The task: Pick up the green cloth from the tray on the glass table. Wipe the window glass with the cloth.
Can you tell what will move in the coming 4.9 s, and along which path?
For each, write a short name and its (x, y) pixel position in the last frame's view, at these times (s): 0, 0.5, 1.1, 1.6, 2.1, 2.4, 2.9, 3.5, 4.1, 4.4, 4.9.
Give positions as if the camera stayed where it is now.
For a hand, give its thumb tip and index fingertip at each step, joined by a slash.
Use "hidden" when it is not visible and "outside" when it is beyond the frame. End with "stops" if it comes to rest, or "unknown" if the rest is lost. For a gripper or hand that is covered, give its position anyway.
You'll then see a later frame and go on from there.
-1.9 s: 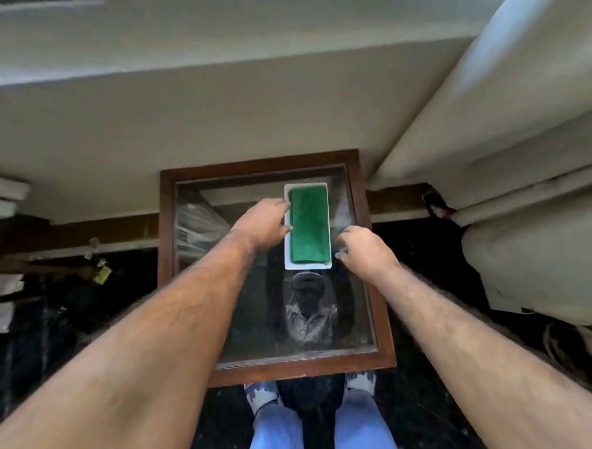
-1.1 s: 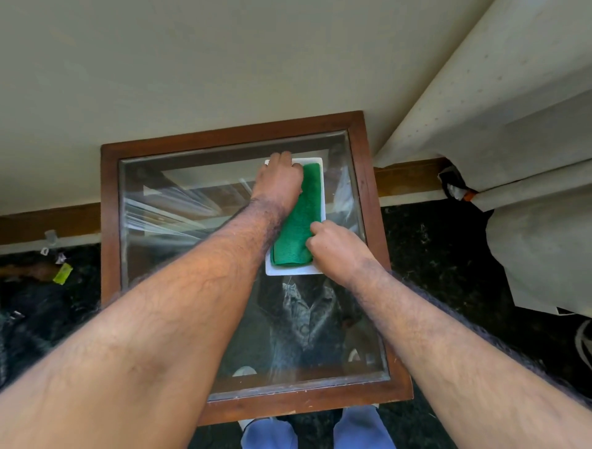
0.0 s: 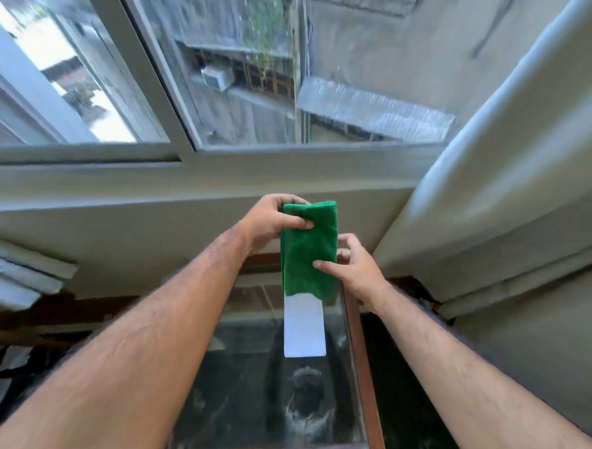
folded green cloth: (309, 251) outside hidden hidden hidden hidden hidden hidden hidden hidden hidden
right hand: (313, 265)/(327, 247) outside unknown

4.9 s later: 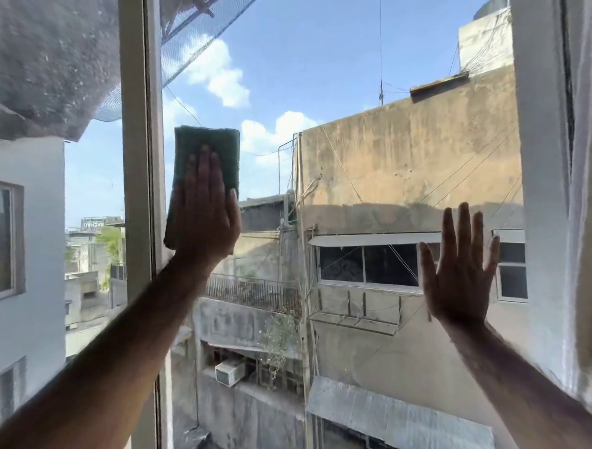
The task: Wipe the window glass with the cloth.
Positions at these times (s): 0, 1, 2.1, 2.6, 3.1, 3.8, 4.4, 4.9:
folded green cloth: (204, 190) (258, 211) (319, 224) (320, 234) (285, 250) (323, 244) (317, 249) (318, 263)
left hand: (225, 190)/(206, 157) (279, 223)/(272, 185) (344, 228)/(328, 194) (339, 254)/(342, 215) (307, 258)/(297, 223) (320, 218)/(325, 202) (311, 206)/(306, 185) (299, 229)/(287, 211)
right hand: (429, 244)/(458, 209) (444, 247)/(462, 210) (456, 244)/(468, 210) (483, 241)/(501, 212) (480, 243)/(500, 213) (478, 241)/(501, 211) (402, 252)/(408, 234) (333, 307)/(335, 289)

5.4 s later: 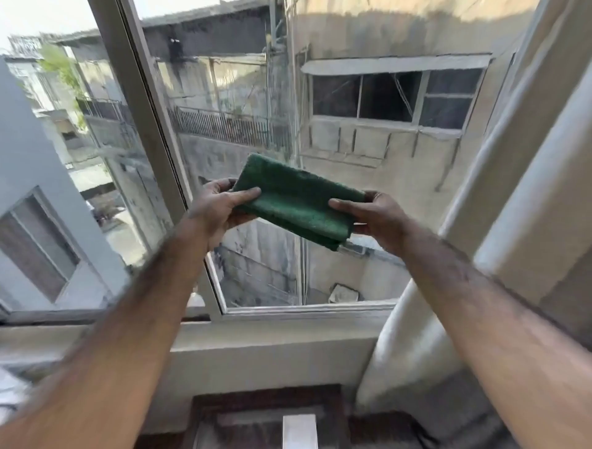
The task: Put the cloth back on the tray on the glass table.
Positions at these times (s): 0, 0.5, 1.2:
folded green cloth: (296, 201) (297, 398) outside
left hand: (257, 194)/(254, 189) (271, 391)/(268, 380) (295, 446)/(293, 434)
right hand: (331, 209)/(331, 205) (321, 411)/(322, 408) outside

